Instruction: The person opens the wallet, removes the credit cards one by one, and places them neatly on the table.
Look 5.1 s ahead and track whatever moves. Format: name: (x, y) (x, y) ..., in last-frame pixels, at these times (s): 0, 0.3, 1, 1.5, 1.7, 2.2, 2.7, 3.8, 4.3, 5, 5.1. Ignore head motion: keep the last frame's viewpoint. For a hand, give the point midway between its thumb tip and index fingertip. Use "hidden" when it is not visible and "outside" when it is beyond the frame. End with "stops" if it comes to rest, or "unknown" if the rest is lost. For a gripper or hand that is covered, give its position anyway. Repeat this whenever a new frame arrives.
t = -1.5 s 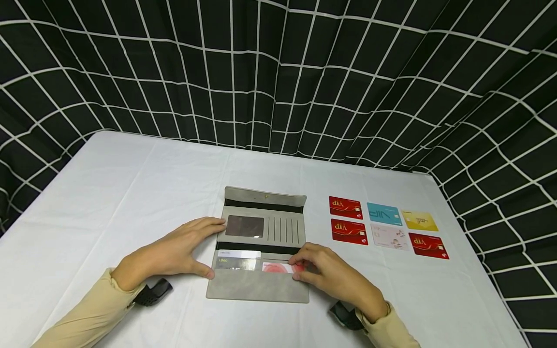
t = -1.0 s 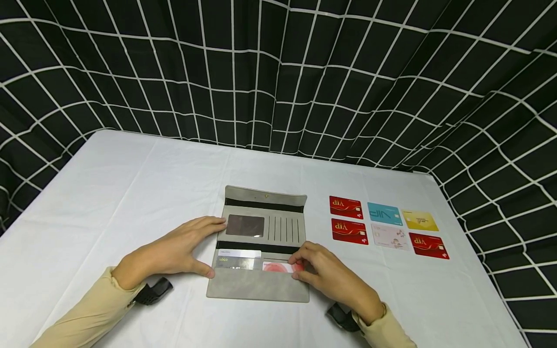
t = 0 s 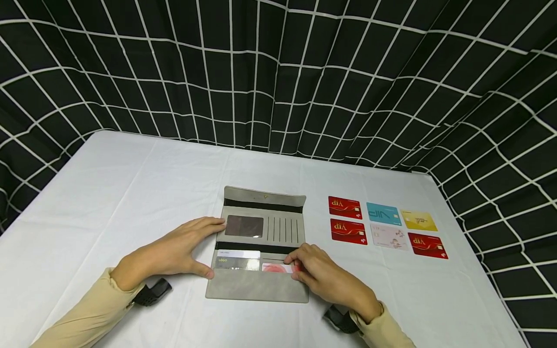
right hand: (295, 270) (294, 271) (294, 268) (293, 264) (292, 263) (292, 262) (292, 266) (293, 266) (293, 260) (296, 255) (297, 255)

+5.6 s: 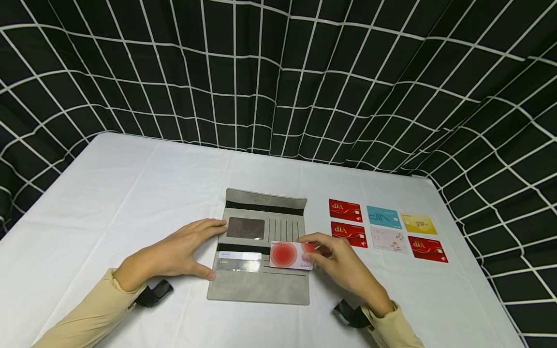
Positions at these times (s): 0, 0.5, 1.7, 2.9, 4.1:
white card with red circles: (292, 255) (308, 254) (344, 260) (352, 261) (353, 262)
right hand: (306, 252) (323, 250) (357, 254) (368, 256) (357, 252)

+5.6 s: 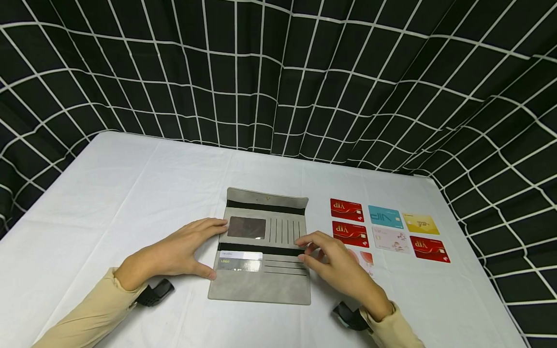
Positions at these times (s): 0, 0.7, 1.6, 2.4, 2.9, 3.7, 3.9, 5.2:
right hand: (302, 254) (278, 257) (262, 255) (260, 253) (261, 248) (259, 252) (259, 251) (259, 240)

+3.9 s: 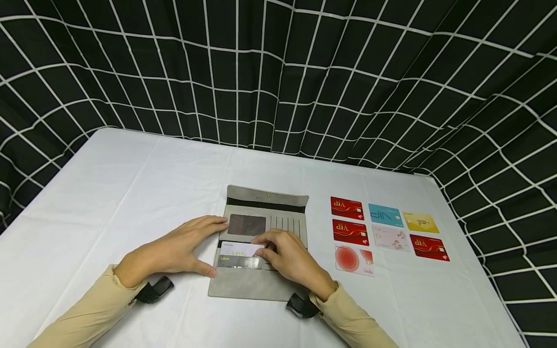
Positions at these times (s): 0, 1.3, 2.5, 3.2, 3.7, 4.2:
lavender VIP card: (242, 250) (244, 244) (259, 237) (285, 241) (299, 243) (314, 244)
right hand: (260, 249) (259, 238) (273, 232) (300, 236) (314, 237) (329, 238)

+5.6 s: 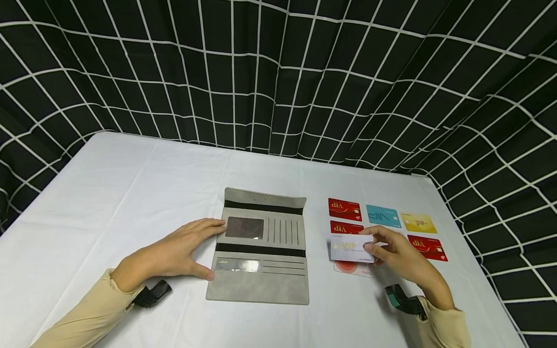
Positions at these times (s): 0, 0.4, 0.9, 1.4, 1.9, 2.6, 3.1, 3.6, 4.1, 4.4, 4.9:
lavender VIP card: (352, 248) (368, 253) (385, 257) (394, 263) stops
right hand: (366, 243) (381, 248) (399, 253) (410, 257) (411, 259) (413, 257) (405, 245) (394, 237) (382, 234) (374, 235) (357, 239)

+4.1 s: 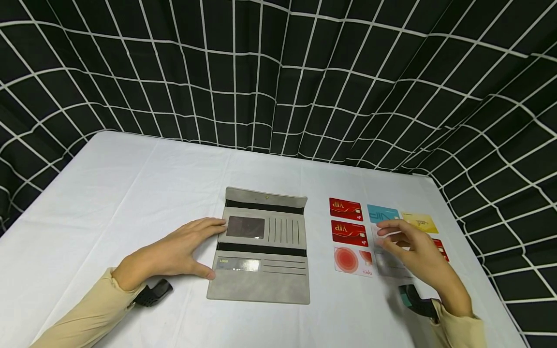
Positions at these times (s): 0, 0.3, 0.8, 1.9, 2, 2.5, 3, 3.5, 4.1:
right hand: (383, 234) (375, 235) (359, 238) (304, 249) (300, 248) (281, 254) (265, 261) (259, 261) (256, 263)

